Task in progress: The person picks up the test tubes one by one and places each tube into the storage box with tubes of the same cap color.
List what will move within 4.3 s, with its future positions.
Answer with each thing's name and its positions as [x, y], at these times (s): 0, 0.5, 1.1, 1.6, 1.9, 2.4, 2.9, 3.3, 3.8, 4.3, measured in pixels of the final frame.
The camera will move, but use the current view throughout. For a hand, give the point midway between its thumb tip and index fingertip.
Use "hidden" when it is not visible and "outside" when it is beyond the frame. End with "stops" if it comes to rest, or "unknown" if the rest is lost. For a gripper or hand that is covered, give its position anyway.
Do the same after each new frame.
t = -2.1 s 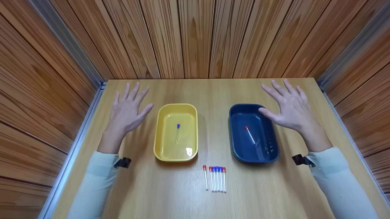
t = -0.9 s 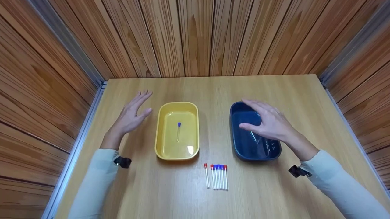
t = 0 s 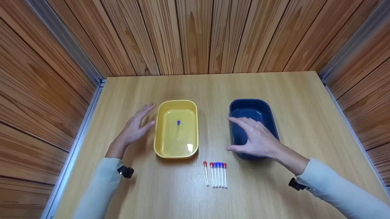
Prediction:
left hand: [158, 113] [159, 121] [160, 127] stops
right hand: [231, 133] [227, 144] [222, 154] [221, 161] [219, 167] [221, 177] [222, 177] [222, 176] [222, 176] [223, 180]

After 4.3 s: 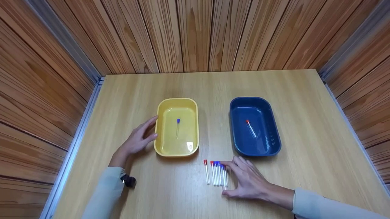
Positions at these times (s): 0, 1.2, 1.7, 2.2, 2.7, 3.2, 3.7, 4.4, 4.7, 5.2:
blue-capped test tube: [223, 176] [209, 153] [195, 144] [183, 137] [180, 123] [175, 116] [173, 116] [169, 116] [169, 121] [172, 125]
right hand: [223, 178] [209, 154] [196, 145] [184, 137] [180, 125] [176, 117] [174, 116] [170, 116] [170, 121] [172, 125]

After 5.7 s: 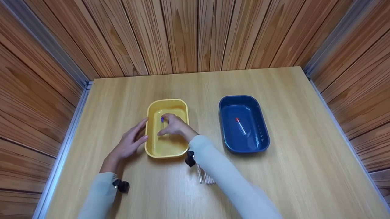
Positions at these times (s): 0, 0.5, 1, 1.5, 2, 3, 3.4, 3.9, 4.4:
right hand: [163, 127] [165, 128] [164, 123] [162, 125] [164, 133] [197, 150] [202, 158] [207, 166] [210, 173]

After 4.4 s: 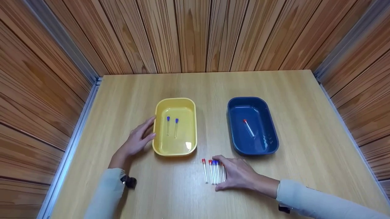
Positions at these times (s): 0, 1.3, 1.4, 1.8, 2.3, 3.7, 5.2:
blue-capped test tube: [215, 172] [215, 169] [215, 168] [214, 165] [213, 158] [199, 126] [175, 120]
right hand: [216, 173] [215, 171] [216, 170] [216, 165] [214, 158] [200, 128] [176, 121]

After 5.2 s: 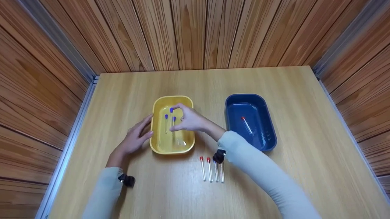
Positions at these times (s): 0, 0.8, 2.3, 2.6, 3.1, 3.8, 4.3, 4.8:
blue-capped test tube: [172, 119] [170, 113] [163, 125] stops
right hand: [174, 119] [171, 114] [165, 127] [165, 127] [166, 127] [166, 120] [169, 124] [177, 129]

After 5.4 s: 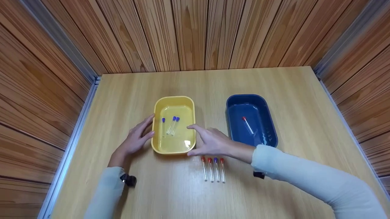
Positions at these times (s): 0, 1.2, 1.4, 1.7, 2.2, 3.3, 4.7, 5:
blue-capped test tube: [217, 170] [217, 170] [217, 170] [217, 170] [217, 169] [215, 159] [199, 136] [195, 130]
right hand: [190, 142] [214, 167] [216, 171] [218, 170] [218, 171] [217, 158] [202, 133] [197, 128]

